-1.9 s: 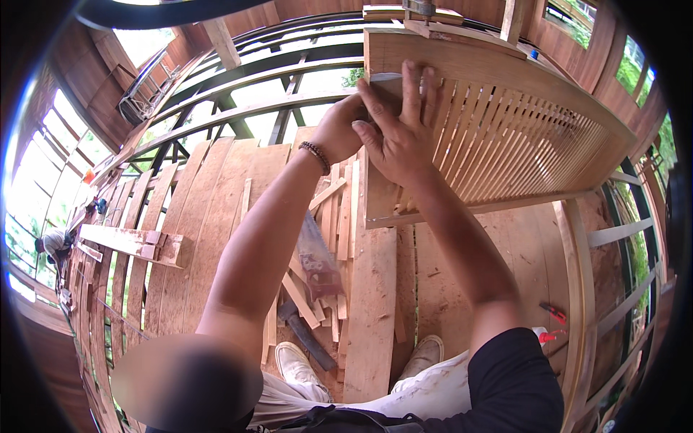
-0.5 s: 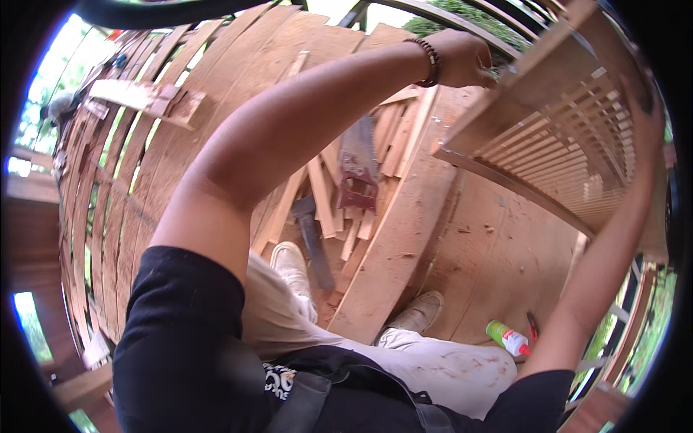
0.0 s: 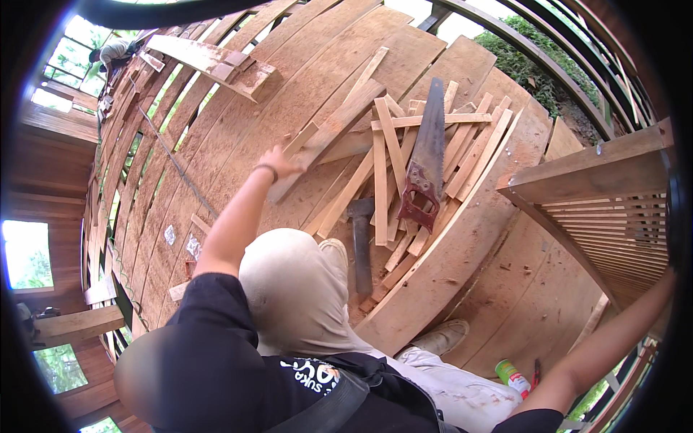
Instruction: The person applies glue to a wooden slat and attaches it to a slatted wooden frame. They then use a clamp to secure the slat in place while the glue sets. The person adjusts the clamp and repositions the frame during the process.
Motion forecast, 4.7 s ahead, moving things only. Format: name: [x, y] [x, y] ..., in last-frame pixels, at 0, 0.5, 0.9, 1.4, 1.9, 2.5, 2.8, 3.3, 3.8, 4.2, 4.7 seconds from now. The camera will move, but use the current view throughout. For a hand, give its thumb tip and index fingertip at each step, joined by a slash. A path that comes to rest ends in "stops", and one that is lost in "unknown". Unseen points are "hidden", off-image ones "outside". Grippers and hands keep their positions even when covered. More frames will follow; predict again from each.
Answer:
louvered wooden frame: hidden hidden [629, 235] [645, 279] [643, 262] [638, 255] [639, 250] [637, 234] [633, 227] [633, 228] [646, 225]
thick wooden plank: [327, 141] [326, 130] [350, 166] [519, 292] [523, 285] [510, 279] [501, 268] [492, 277] [464, 262] [464, 254] [475, 253]
left hand: [296, 168]/[275, 149] [281, 186]/[266, 165] [211, 180]/[220, 133] [432, 252]/[455, 228] [506, 212]/[496, 196] [624, 136]/[613, 121] [627, 137]/[614, 120] [616, 67]/[588, 64] [585, 41]/[566, 41] [583, 47]/[566, 51] [595, 93]/[571, 54]

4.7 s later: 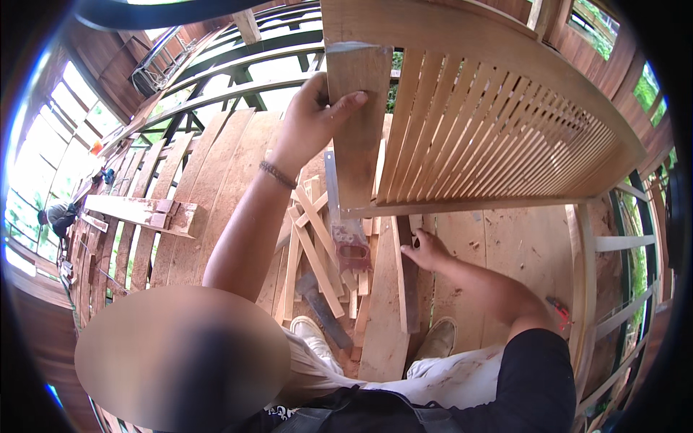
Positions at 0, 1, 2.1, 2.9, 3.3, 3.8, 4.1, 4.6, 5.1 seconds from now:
louvered wooden frame: [487, 128] [495, 113] [483, 132] [482, 133] [479, 130] [479, 126] [484, 126] [485, 121] [486, 141]
thick wooden plank: [407, 265] [392, 279] stops
left hand: [364, 97]/[346, 84] [359, 114]/[343, 92] [360, 110]/[346, 85] [359, 107]/[353, 83] [360, 105]/[348, 85] [359, 105]/[349, 81] [357, 108]/[351, 81] [359, 142]/[351, 108] [364, 182]/[356, 139]
right hand: [402, 248]/[414, 232] [368, 130]/[363, 86] [387, 233]/[361, 215] [393, 222]/[366, 205] [371, 231]/[343, 212] [398, 225]/[372, 204] [412, 228]/[405, 208] [557, 110]/[585, 69] [581, 142]/[587, 106]

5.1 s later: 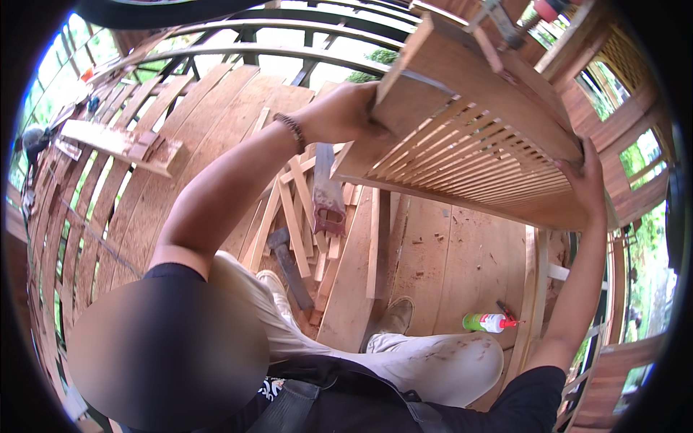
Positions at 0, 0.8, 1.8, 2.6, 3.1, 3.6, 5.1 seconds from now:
louvered wooden frame: [476, 146] [480, 148] [440, 191] [434, 211] [460, 229] stops
bar clamp with red and black handle: [509, 22] [511, 72] [350, 191] [334, 208] [298, 178] [290, 174] [290, 174]
left hand: [385, 135]/[385, 101] [378, 120]/[384, 96] [326, 151]/[348, 137] [320, 178]/[348, 167] [305, 163]/[327, 148] [269, 161]/[289, 140] [252, 159]/[263, 143]
right hand: [559, 158]/[570, 133] [537, 197]/[550, 177] [427, 263]/[425, 232] [420, 268]/[416, 246] [411, 266]/[425, 240] [423, 321]/[435, 317] [415, 329]/[418, 327]

